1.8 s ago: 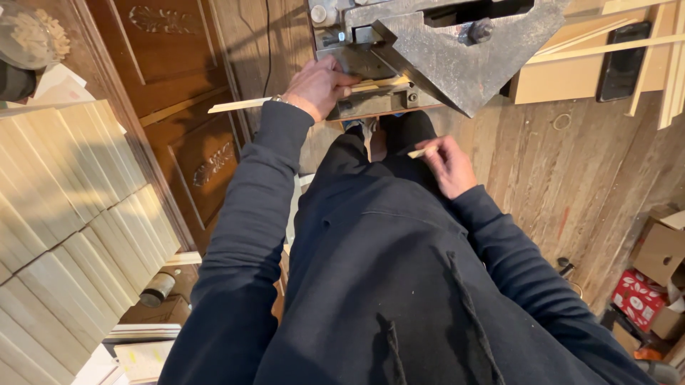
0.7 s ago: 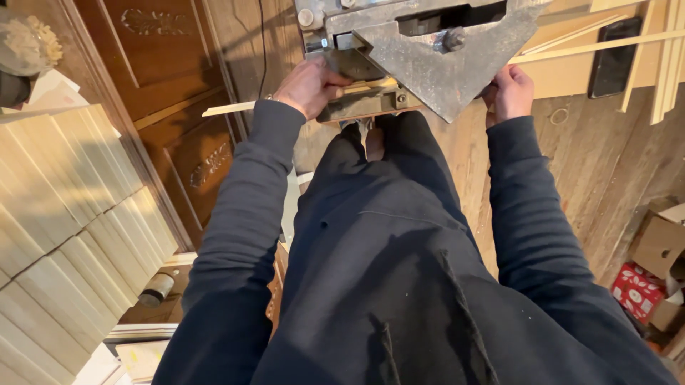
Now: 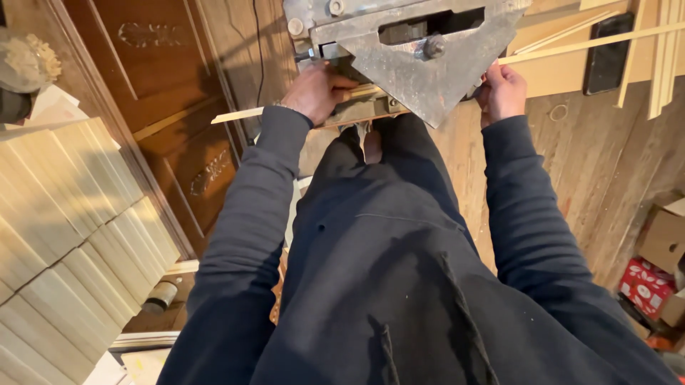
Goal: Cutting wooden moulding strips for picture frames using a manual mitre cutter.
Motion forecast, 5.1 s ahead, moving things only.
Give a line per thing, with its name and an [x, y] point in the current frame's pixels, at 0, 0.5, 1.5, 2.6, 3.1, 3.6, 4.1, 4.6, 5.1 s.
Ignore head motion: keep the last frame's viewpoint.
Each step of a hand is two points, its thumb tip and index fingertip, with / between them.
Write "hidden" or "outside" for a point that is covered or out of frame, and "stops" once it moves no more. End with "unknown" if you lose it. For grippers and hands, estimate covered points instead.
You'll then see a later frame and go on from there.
short mitred wooden strip: [348, 94] [350, 92] [351, 91] [260, 109] stops
right hand: [495, 56]/[486, 70] [491, 61]/[486, 71] [498, 54]/[485, 66] [507, 107]/[516, 95] [469, 79]/[469, 67] [435, 69]/[437, 52] [437, 79]/[432, 57] stops

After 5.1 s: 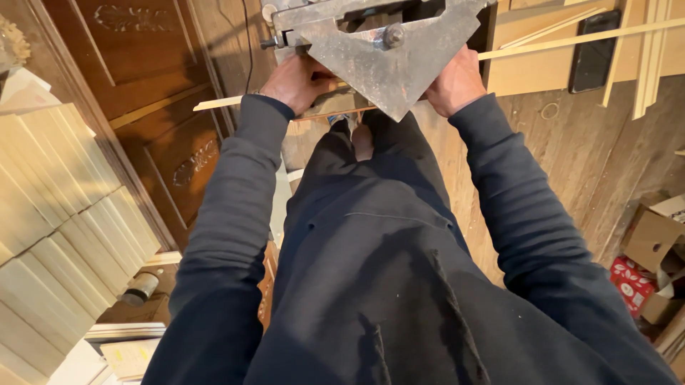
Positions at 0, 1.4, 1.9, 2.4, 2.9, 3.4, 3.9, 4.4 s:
short mitred wooden strip: [238, 101] [268, 95] [268, 98] [268, 98] [267, 95] [259, 102] stops
left hand: [333, 85]/[332, 75] [337, 86]/[333, 75] [335, 90]/[327, 87] [333, 87]/[326, 79] [334, 79]/[331, 75] [336, 92]/[323, 92] [336, 81]/[334, 77] [333, 81]/[325, 76]

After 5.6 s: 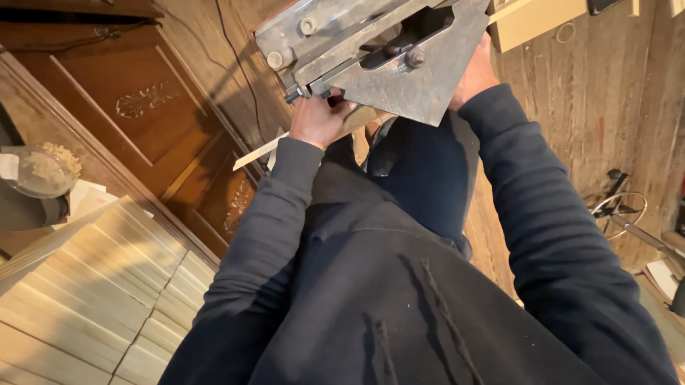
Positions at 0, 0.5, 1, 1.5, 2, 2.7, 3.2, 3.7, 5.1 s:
long wooden moulding strip: [499, 15] [494, 17] [491, 17] [512, 10] [499, 27] [492, 36] [499, 30] stops
short mitred wooden strip: [280, 141] [275, 142] [266, 148] [268, 146] [272, 144] [289, 136] [289, 137] [291, 136] [283, 135]
left hand: [349, 104]/[339, 96] [348, 104]/[338, 100] [349, 105]/[336, 104] [348, 103]/[342, 94] [347, 108]/[343, 98] [350, 108]/[346, 99] [354, 108]/[349, 99] [355, 109]/[347, 99] [329, 117]/[322, 107]
right hand: [421, 72]/[425, 48] [426, 73]/[428, 45] [422, 80]/[430, 45] [422, 74]/[427, 45] [421, 74]/[421, 47] [417, 111]/[407, 92] [384, 111]/[403, 116] [387, 110]/[400, 112] [363, 127]/[364, 94]

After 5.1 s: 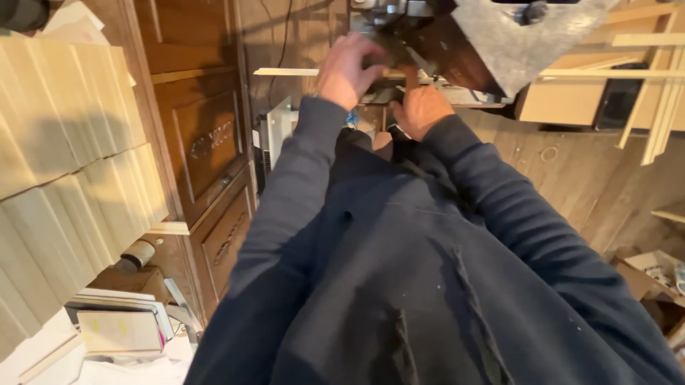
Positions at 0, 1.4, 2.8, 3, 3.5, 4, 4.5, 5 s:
long wooden moulding strip: [551, 73] [489, 85] [515, 76] [534, 72] [574, 59] [577, 60] [570, 68] [567, 72]
short mitred wooden strip: [316, 73] [332, 67] [345, 65] [357, 64] [318, 67] [322, 69] [317, 70] [317, 72]
left hand: [382, 69]/[381, 56] [259, 69]/[255, 57] [207, 74]/[202, 59] [322, 64]/[329, 54] [392, 67]/[393, 57] [392, 72]/[395, 64] [389, 74]/[396, 66] [389, 78]/[394, 66]
right hand: [392, 104]/[410, 74] [392, 106]/[403, 60] [402, 104]/[413, 57] [406, 103]/[418, 58] [396, 106]/[414, 61] [408, 123]/[417, 83] [447, 135]/[448, 122] [494, 70]/[517, 58]

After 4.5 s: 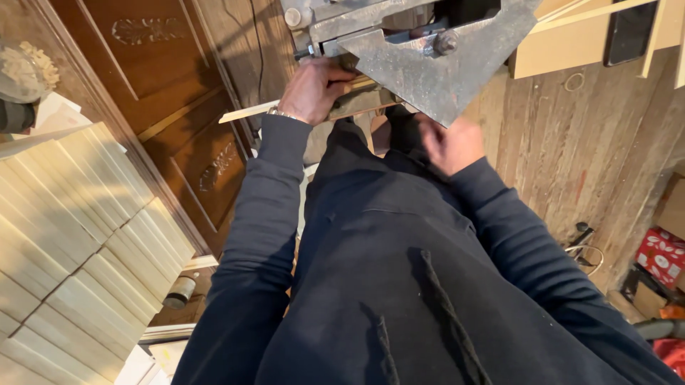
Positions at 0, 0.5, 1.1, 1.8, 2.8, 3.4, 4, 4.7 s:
long wooden moulding strip: [541, 28] [538, 29] [537, 32] [523, 33] [391, 77] [527, 28] [524, 27] [377, 80]
short mitred wooden strip: [274, 105] [276, 105] [273, 108] [267, 110] [266, 110] [264, 112] stops
right hand: [424, 131]/[422, 117] [460, 46]/[482, 27] [461, 36]/[471, 29] [474, 43]/[478, 40] [464, 46]/[461, 35] [468, 45]/[461, 35] [461, 43]/[457, 33] [461, 47]/[460, 40]

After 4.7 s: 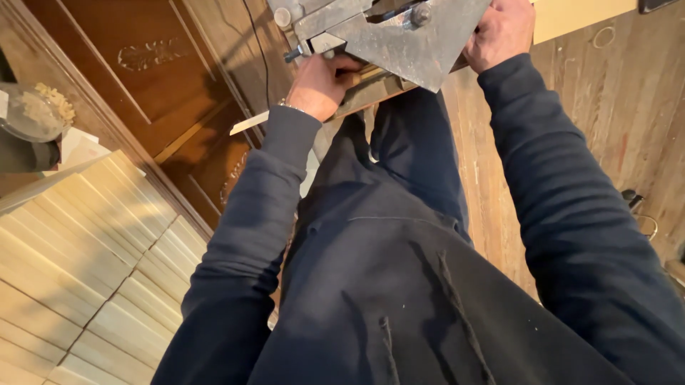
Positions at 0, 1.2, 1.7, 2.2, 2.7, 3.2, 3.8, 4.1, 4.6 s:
long wooden moulding strip: [383, 71] hidden outside outside outside stops
short mitred wooden strip: [264, 117] [326, 104] [312, 112] [450, 143] [509, 113] [524, 94] [584, 79] [617, 86] [638, 97]
short mitred wooden strip: hidden hidden [316, 110] [458, 139] [520, 109] [544, 87] [667, 63] outside outside
left hand: [354, 76]/[355, 67] [317, 112]/[319, 100] [304, 120]/[311, 108] [451, 137]/[460, 124] [529, 81]/[543, 74] [552, 89]/[561, 76] [611, 70]/[617, 48] [623, 97]/[641, 75] [637, 107]/[642, 87]
right hand: [462, 27]/[461, 20] [472, 29]/[480, 26] [471, 28]/[474, 26] [499, 9]/[505, 12] [562, 70]/[554, 66] [564, 84]/[555, 77] [640, 116]/[645, 110] outside outside

